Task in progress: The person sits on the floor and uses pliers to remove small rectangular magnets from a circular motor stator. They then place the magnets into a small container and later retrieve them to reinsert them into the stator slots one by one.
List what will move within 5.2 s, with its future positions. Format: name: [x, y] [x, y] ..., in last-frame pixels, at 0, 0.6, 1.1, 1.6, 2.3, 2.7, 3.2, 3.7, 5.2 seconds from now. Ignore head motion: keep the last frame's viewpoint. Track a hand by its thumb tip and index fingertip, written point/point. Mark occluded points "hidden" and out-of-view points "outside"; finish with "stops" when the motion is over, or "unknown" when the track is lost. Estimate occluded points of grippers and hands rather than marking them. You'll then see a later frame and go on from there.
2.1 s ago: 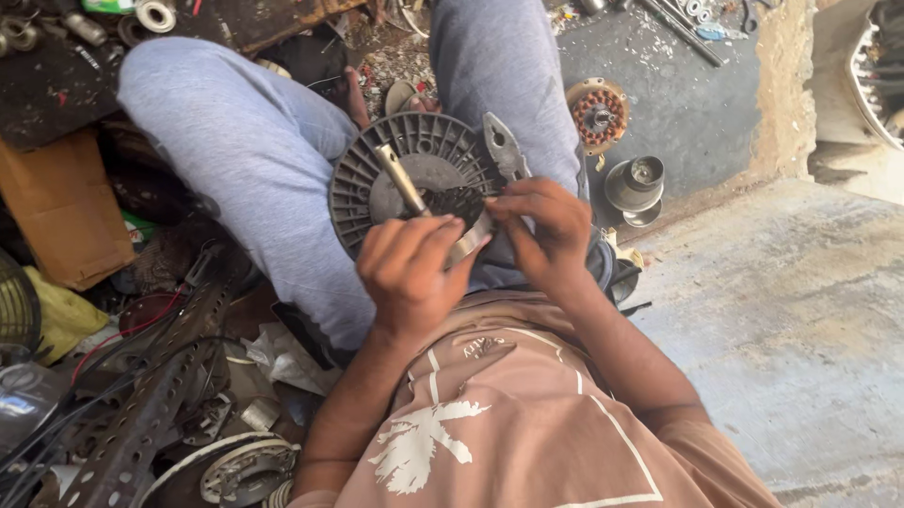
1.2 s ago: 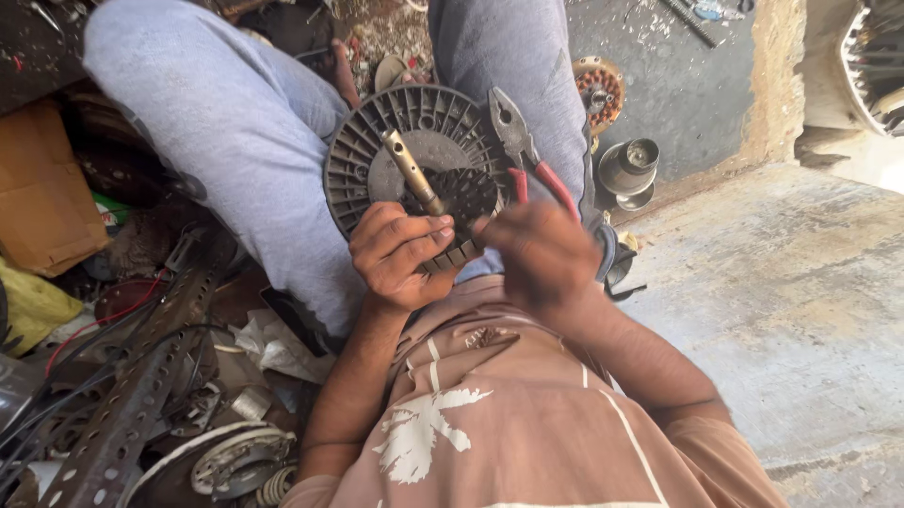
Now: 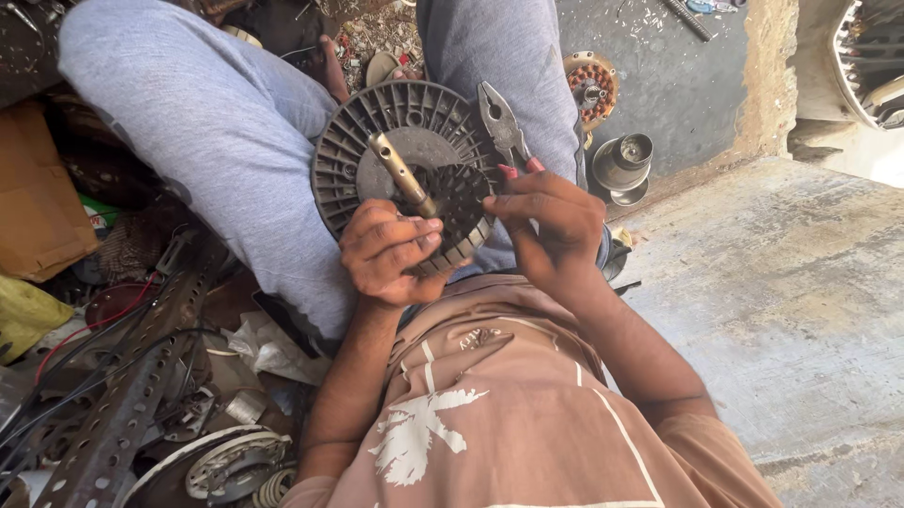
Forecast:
motor stator with metal shaft: [442, 220] [443, 215] [446, 223] [445, 225] [419, 246] [447, 224] [454, 206] [456, 206] [449, 195]
small green sandpaper piece: hidden hidden hidden hidden hidden hidden [513, 173] [509, 176] [469, 192]
left hand: [461, 247]/[433, 234] [458, 247]/[433, 234] [453, 261]/[431, 245] [451, 266]/[432, 245] [417, 281]/[400, 261] [476, 233]/[477, 209] [449, 220]/[437, 202] [483, 214]/[457, 188] [481, 216]/[462, 202]
right hand: [502, 214]/[491, 211] [504, 211]/[492, 200] [508, 216]/[499, 207] [503, 206]/[499, 200] [467, 212]/[463, 204] [471, 199]/[466, 186] [529, 186]/[526, 156] [526, 185]/[526, 151] [502, 215]/[484, 201]

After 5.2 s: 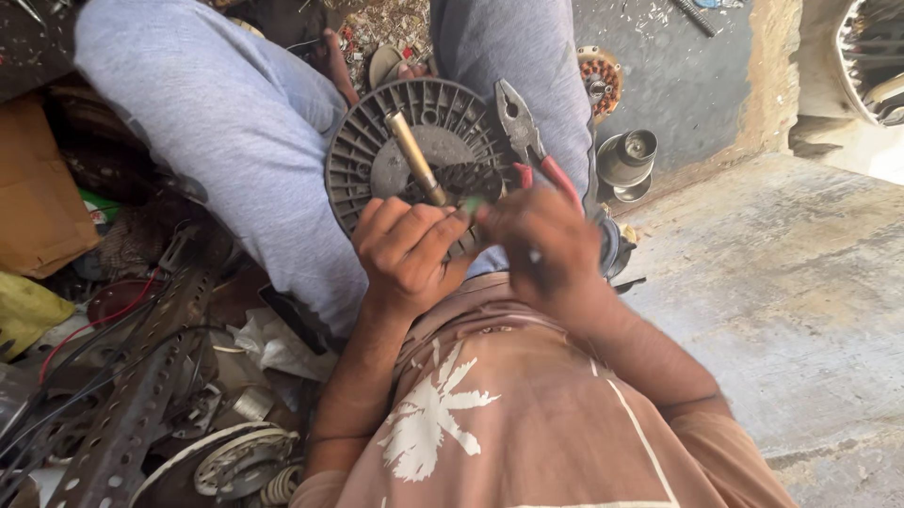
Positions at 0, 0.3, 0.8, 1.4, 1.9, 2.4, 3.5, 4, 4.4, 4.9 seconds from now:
motor stator with metal shaft: [452, 209] [454, 217] [457, 217] [459, 231] [454, 236] [448, 217] [456, 239] [455, 236] [443, 231] [403, 231]
small green sandpaper piece: [472, 206] [482, 193] [481, 201] [486, 185] [476, 187] [473, 225] [477, 201] [487, 188] [482, 195] hidden
left hand: [483, 229]/[465, 215] [491, 241]/[463, 221] [488, 256]/[458, 235] [471, 266]/[438, 242] [450, 285]/[420, 250] [443, 281]/[417, 241] [473, 257]/[435, 234] [444, 269]/[409, 235] [429, 260]/[403, 223] [335, 252]/[341, 220]
right hand: [505, 228]/[488, 215] [510, 214]/[498, 205] [514, 221]/[503, 211] [510, 205]/[501, 191] [503, 207]/[499, 199] [509, 250]/[490, 240] [516, 226]/[495, 203] [519, 212]/[499, 192] [510, 207]/[505, 201] [515, 222]/[499, 193]

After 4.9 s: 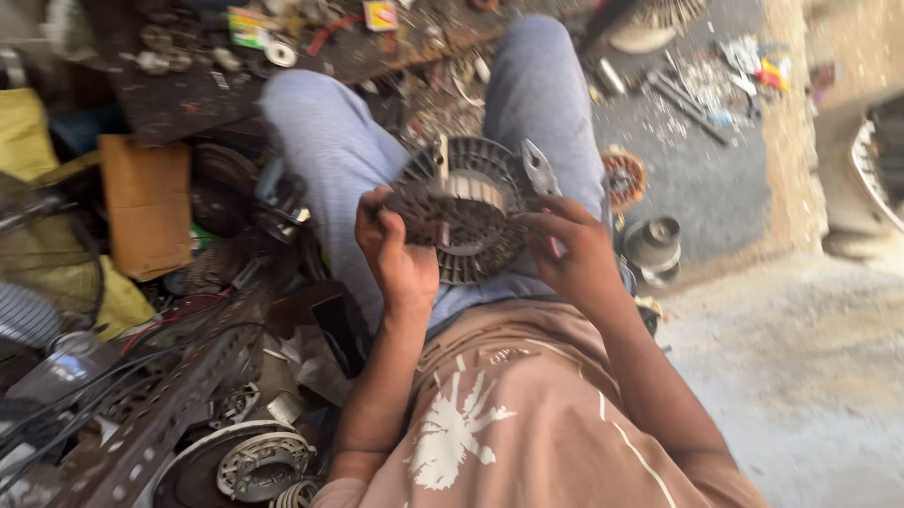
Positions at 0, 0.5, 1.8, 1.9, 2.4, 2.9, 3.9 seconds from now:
motor stator with metal shaft: [446, 219] [461, 266] [448, 204] [441, 214] [439, 197] [430, 204] [449, 235]
left hand: [393, 228]/[398, 213] [477, 307]/[459, 288] [412, 238]/[382, 204] [454, 233]/[435, 200] [452, 229]/[449, 215] [405, 173]/[424, 180] [448, 210]/[455, 215]
right hand: [536, 235]/[524, 208] [452, 211]/[450, 205] [531, 228]/[523, 209] [528, 231]/[518, 212] [534, 185]/[538, 183] [449, 70]/[455, 45] [508, 157]/[497, 164]

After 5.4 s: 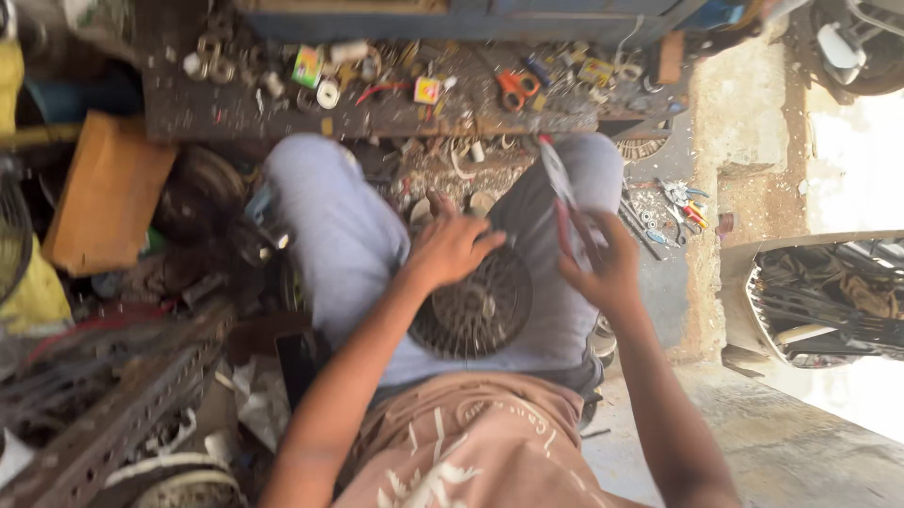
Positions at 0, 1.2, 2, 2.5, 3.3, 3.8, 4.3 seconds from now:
red-handled pliers: [566, 209] [504, 85] stops
left hand: [506, 233]/[486, 225] [379, 98]/[372, 56] [364, 86]/[362, 67] [363, 93]/[365, 75] [359, 97]/[369, 86] [369, 113]/[375, 74] [358, 104]/[368, 58]
right hand: [561, 256]/[578, 216] [395, 107]/[381, 75] [379, 111]/[374, 82] [405, 100]/[396, 79] [384, 149]/[380, 125] [389, 141]/[384, 99] [387, 144]/[379, 130]

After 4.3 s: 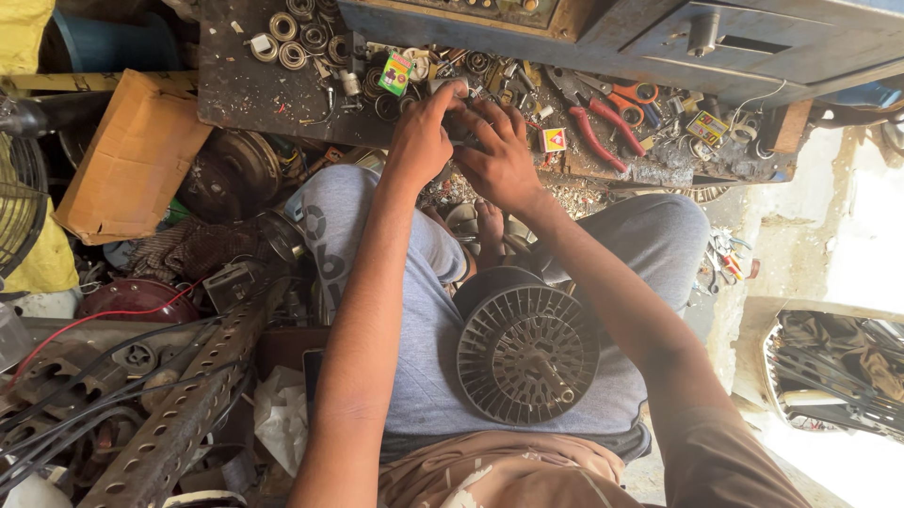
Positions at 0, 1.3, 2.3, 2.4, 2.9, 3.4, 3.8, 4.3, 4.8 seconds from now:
small white strip: hidden [561, 449] hidden hidden [586, 478] [574, 480] [578, 444] hidden hidden
left hand: [442, 122]/[467, 77] [553, 449]/[561, 454] [580, 483]/[575, 476] [582, 479]/[577, 476] outside outside [571, 506]/[572, 479] [568, 500]/[565, 488] [557, 479]/[550, 464]
right hand: [460, 166]/[456, 151] [563, 452]/[572, 441] [595, 434]/[596, 430] [601, 435]/[602, 426] [580, 442]/[581, 431] [567, 445]/[583, 437] [592, 423]/[601, 410] [565, 377]/[565, 376] [551, 338]/[549, 335]

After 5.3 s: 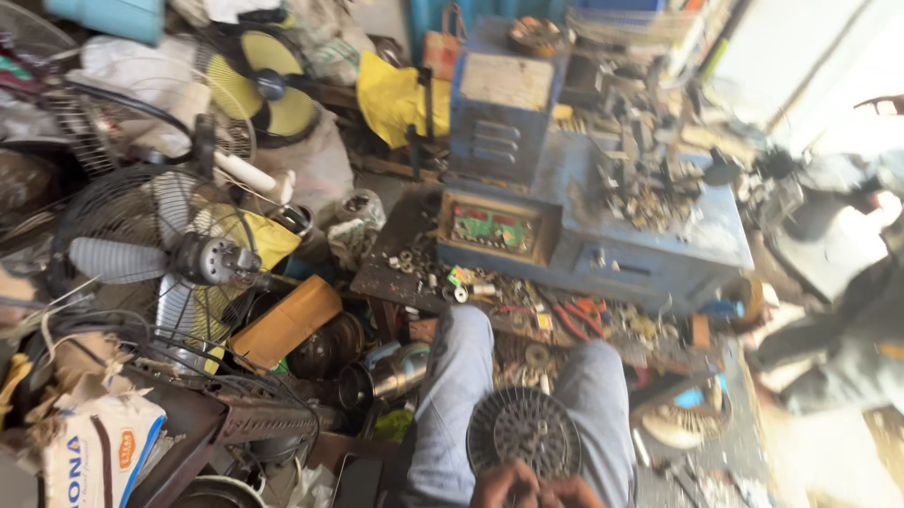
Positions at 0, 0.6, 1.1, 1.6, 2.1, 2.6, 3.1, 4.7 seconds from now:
small white strip: hidden hidden hidden [531, 507] outside outside outside hidden
left hand: [538, 489]/[528, 489] [529, 484]/[517, 484] [517, 488]/[507, 488] [525, 504]/outside outside outside outside [522, 393]/[523, 397]
right hand: [544, 477]/[542, 474] [534, 500]/[532, 494] outside outside outside outside outside [527, 386]/[524, 368]

